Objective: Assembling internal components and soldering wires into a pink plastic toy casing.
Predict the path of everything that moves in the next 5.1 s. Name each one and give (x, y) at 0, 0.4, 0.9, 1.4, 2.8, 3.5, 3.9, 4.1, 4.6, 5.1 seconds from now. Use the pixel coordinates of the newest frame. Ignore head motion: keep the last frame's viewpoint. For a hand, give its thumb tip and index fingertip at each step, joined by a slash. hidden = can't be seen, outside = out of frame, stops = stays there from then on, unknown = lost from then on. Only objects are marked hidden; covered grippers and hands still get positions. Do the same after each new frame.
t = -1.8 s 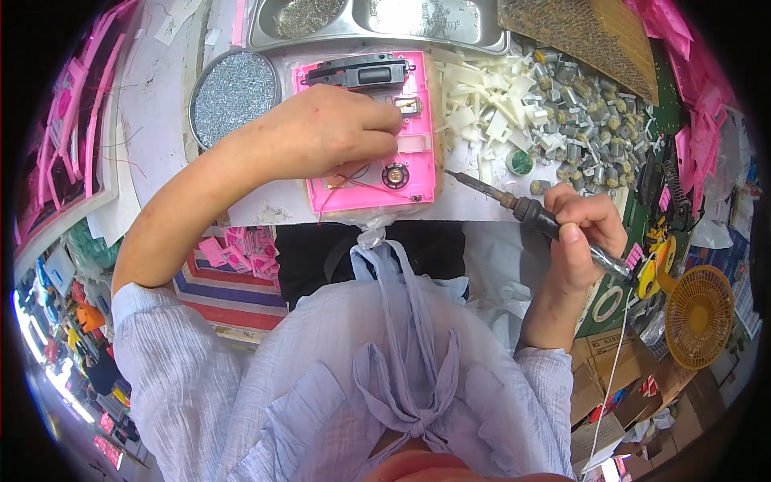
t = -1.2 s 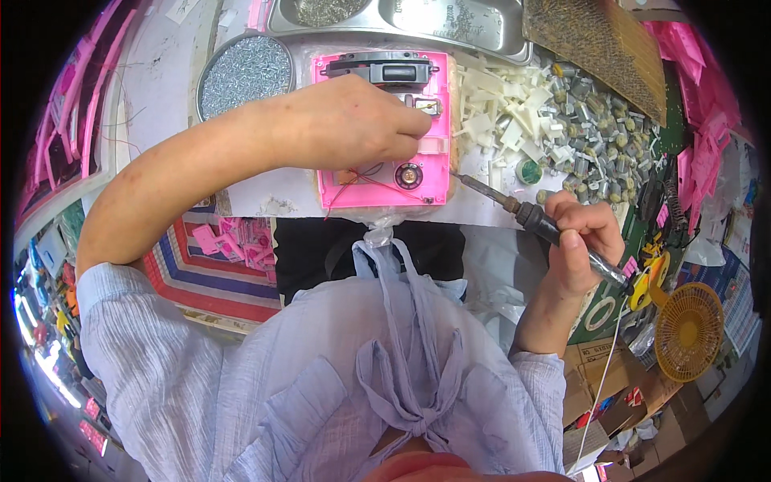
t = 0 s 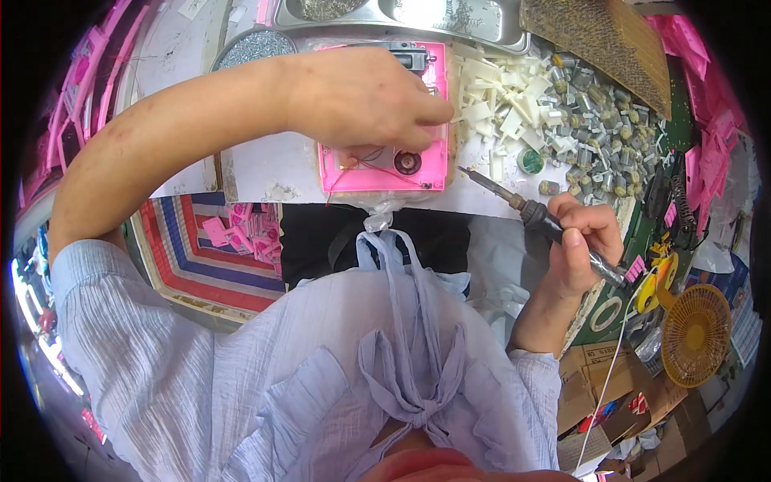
soldering iron: (542, 221) (550, 218) (549, 222) (551, 222) (511, 193) (504, 188) (504, 187) (502, 185) (501, 186) (507, 194)
left hand: (379, 146)/(395, 135) (387, 150)/(399, 136) (396, 111)/(403, 93) (373, 121)/(369, 108) (392, 144)/(401, 129) (398, 138)/(404, 130) (403, 140)/(405, 132) (400, 141)/(405, 134) (403, 143)/(403, 133) (410, 146)/(409, 134)
right hand: (567, 232)/(570, 221) (576, 233)/(579, 221) (577, 239)/(579, 226) (580, 242)/(580, 227) (514, 191)/(520, 188) (499, 186)/(507, 180) (500, 183)/(506, 178) (497, 181)/(505, 177) (494, 182)/(503, 178) (508, 194)/(516, 188)

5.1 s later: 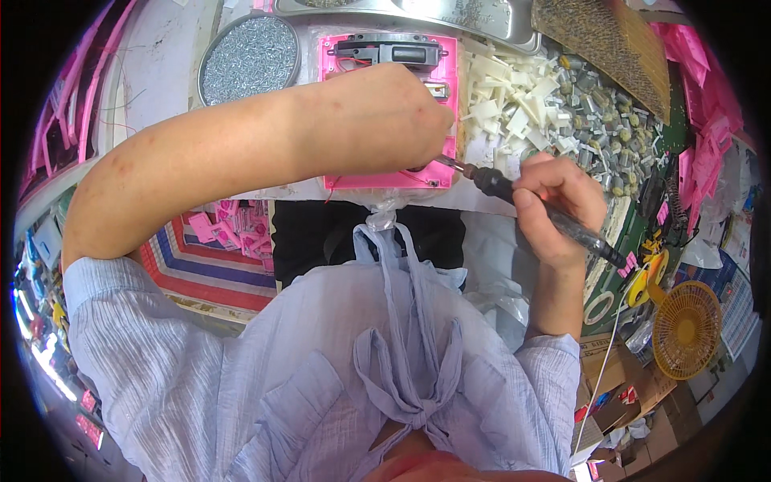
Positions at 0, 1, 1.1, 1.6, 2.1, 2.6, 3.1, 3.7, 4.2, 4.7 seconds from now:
soldering iron: (508, 192) (666, 264) (668, 249) (652, 218) (652, 218) (652, 218) (652, 218) (652, 218) (652, 218) hidden
left hand: (414, 142)/(413, 129) (376, 130)/(387, 119) (374, 131)/(385, 120) (391, 141)/(417, 131) (370, 144)/(400, 130) (373, 144)/(398, 127) (375, 119)/(398, 99) (382, 107)/(414, 77) (377, 112)/(400, 84) (391, 120)/(418, 92)
right hand: (515, 194)/(523, 188) (681, 259)/(679, 259) (682, 246)/(681, 246) (633, 221)/(631, 201) (417, 158)/(428, 143) (404, 168)/(415, 166) (428, 88)/(454, 90) (423, 83)/(441, 81) (403, 85)/(408, 85) (449, 84)/(461, 94)

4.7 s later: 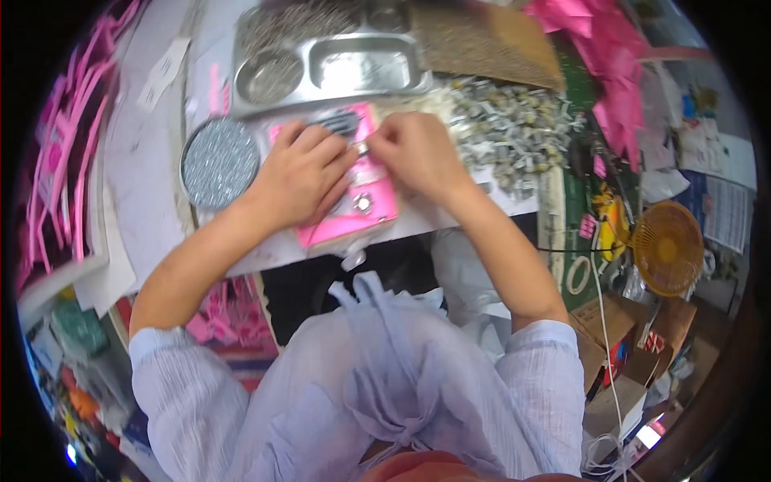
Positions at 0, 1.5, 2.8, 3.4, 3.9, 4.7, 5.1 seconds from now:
left hand: (339, 183)/(352, 155) (347, 147)/(348, 135) (322, 202)/(333, 191) (331, 207)/(337, 198) (335, 211)/(355, 190) (328, 215)/(346, 193) (328, 216)/(346, 192)
right hand: (373, 141)/(385, 145) (378, 148)/(383, 140) (367, 211)/(381, 203) (369, 208)/(380, 204) (370, 209)/(374, 199) (363, 209)/(363, 196) (362, 214)/(359, 195)

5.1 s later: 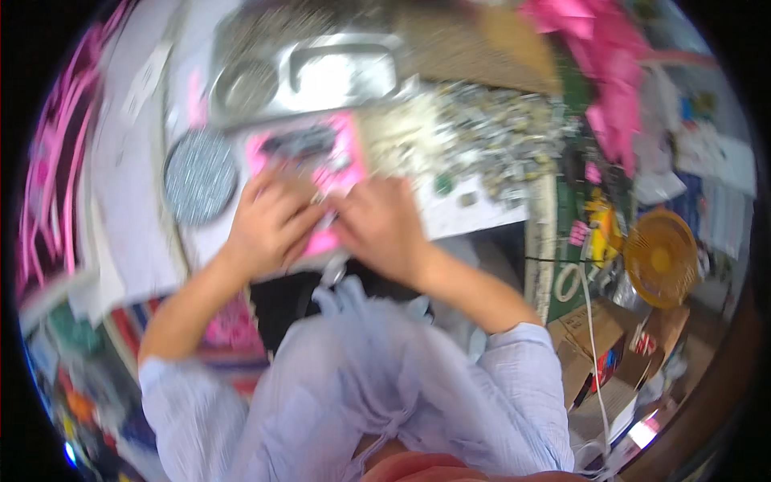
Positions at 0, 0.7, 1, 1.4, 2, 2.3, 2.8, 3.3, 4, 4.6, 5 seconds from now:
pink plastic back cover: hidden hidden hidden (614, 35) (629, 76) (605, 136) (442, 216) (443, 248) (421, 80) (312, 163) (317, 180)
left hand: (308, 226)/(325, 203) (300, 225)/(317, 208) (302, 234)/(319, 215) (292, 226)/(306, 207) (264, 274)/(273, 284) (266, 243)/(268, 255) (268, 188)/(281, 200) (291, 171)/(318, 168) (188, 226)/(194, 188) (278, 205)/(241, 146) (287, 217)/(261, 168)
right hand: (342, 224)/(339, 206) (532, 21)/(537, 19) (559, 17)/(559, 14) (625, 40)/(632, 32) (631, 113)/(635, 107) (604, 200)/(611, 180) (469, 260)/(466, 210) (462, 285)/(459, 235) (480, 180)/(501, 100) (376, 194)/(384, 137) (361, 210)/(368, 161)

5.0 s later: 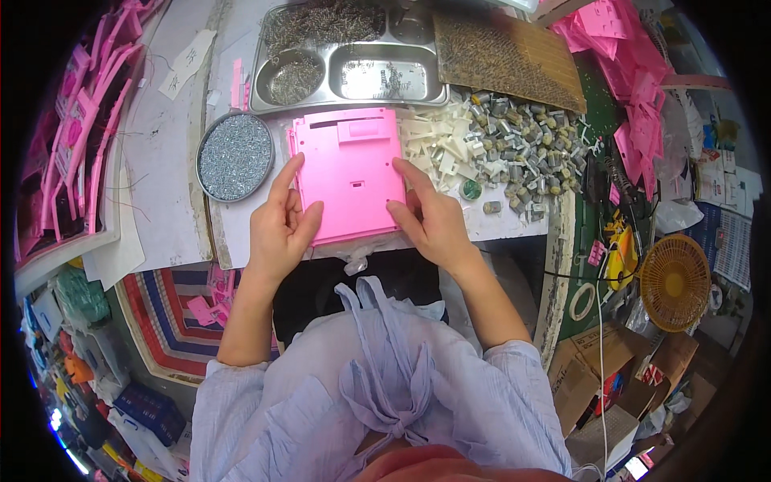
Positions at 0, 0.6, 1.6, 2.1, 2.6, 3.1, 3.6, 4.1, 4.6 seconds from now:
left hand: (316, 207)/(296, 157) (309, 210)/(288, 171) (351, 234)/(359, 197) (363, 233)/(366, 198) (231, 170)/(227, 167) (286, 158)/(281, 159) (301, 144)/(287, 149) (236, 159)/(223, 162) (225, 161)/(219, 161)
right hand: (389, 208)/(399, 162) (377, 207)/(377, 159) (406, 145)/(409, 146) (399, 139)/(410, 139) (250, 146)/(250, 143) (232, 110)/(240, 102) (385, 105)/(388, 107) (372, 109)/(382, 105) (243, 140)/(246, 132)

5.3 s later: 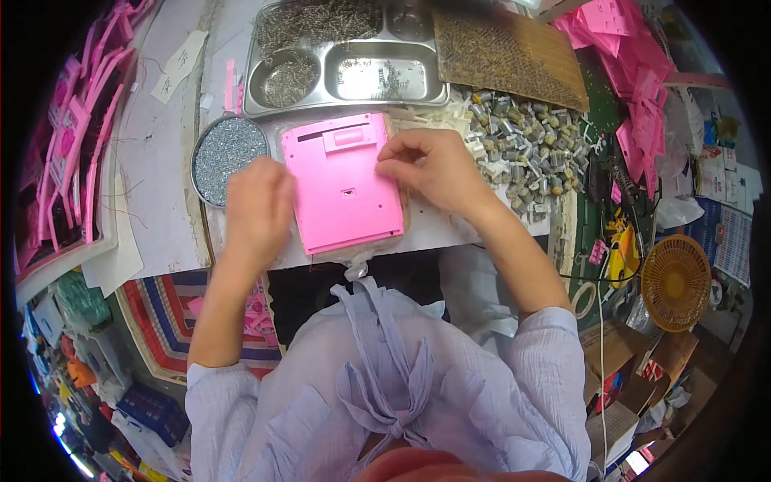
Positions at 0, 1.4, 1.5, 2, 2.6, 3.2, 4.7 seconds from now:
gray electric screwdriver: hidden hidden (398, 2) (509, 197) (475, 154) (538, 261) (482, 195)
left hand: (290, 181)/(283, 180) (217, 161)/(210, 167) (215, 160)/(207, 172) (343, 216)/(340, 213) (249, 163)/(239, 150) (239, 158)/(229, 162) (357, 211)/(363, 199)
right hand: (384, 166)/(387, 160) outside outside (425, 232)/(400, 157) (401, 185)/(382, 139) (440, 268)/(449, 235) (371, 197)/(388, 180)

